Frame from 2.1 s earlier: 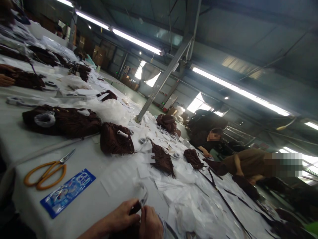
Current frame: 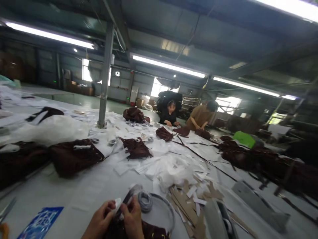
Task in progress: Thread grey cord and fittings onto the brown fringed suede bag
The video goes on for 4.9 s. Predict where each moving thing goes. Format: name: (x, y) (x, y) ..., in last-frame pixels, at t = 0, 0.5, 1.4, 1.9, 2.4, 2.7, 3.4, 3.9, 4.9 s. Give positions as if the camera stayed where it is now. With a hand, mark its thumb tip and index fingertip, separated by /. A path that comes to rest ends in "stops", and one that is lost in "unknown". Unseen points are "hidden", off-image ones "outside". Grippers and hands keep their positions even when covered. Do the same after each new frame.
grey wrapped cord: (127, 198) (128, 186) (143, 199) (138, 193) (136, 188) (129, 186) (128, 188) stops
left hand: (117, 205)/(117, 207) (127, 191)/(127, 196) (137, 200)/(130, 208) (133, 193)/(131, 200) (135, 191)/(132, 199) (131, 187)/(129, 199) (122, 184)/(121, 194) (126, 186)/(127, 192) (129, 188)/(129, 193)
right hand: (122, 198)/(124, 196) (138, 195)/(131, 199) (149, 178)/(147, 176) (149, 168)/(144, 179) (146, 172)/(139, 176) (132, 182)/(133, 179) (126, 188)/(127, 191) (128, 190)/(125, 194) (129, 194)/(131, 194)

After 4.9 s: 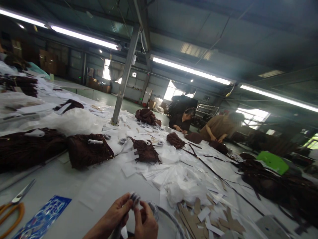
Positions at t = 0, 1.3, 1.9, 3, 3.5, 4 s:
grey wrapped cord: (135, 199) (140, 208) (134, 211) (130, 218) (131, 220) (132, 221)
left hand: (136, 198)/(135, 203) (141, 209)/(139, 221) (134, 207)/(135, 216) (133, 212)/(135, 219) unknown

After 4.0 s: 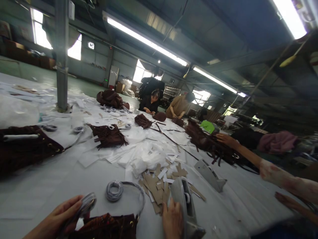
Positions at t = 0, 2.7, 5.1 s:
grey wrapped cord: (87, 203) (93, 197) (92, 192)
left hand: (85, 200)/(89, 204) (89, 194)/(93, 198) (86, 191)/(86, 201)

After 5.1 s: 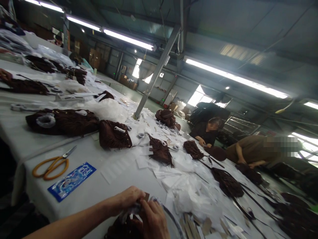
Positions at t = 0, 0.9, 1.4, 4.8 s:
small cardboard strip: (147, 198) (143, 212) (143, 203) hidden
left hand: (145, 196)/(143, 205) (140, 208)/(140, 214) (143, 199)/(139, 204) unknown
right hand: (136, 215)/(139, 198) (147, 205)/(145, 210) unknown

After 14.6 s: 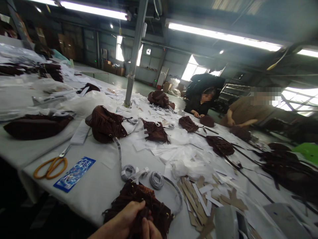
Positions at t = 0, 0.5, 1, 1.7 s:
brown fringed suede bag: hidden (141, 209) (137, 207) (132, 206)

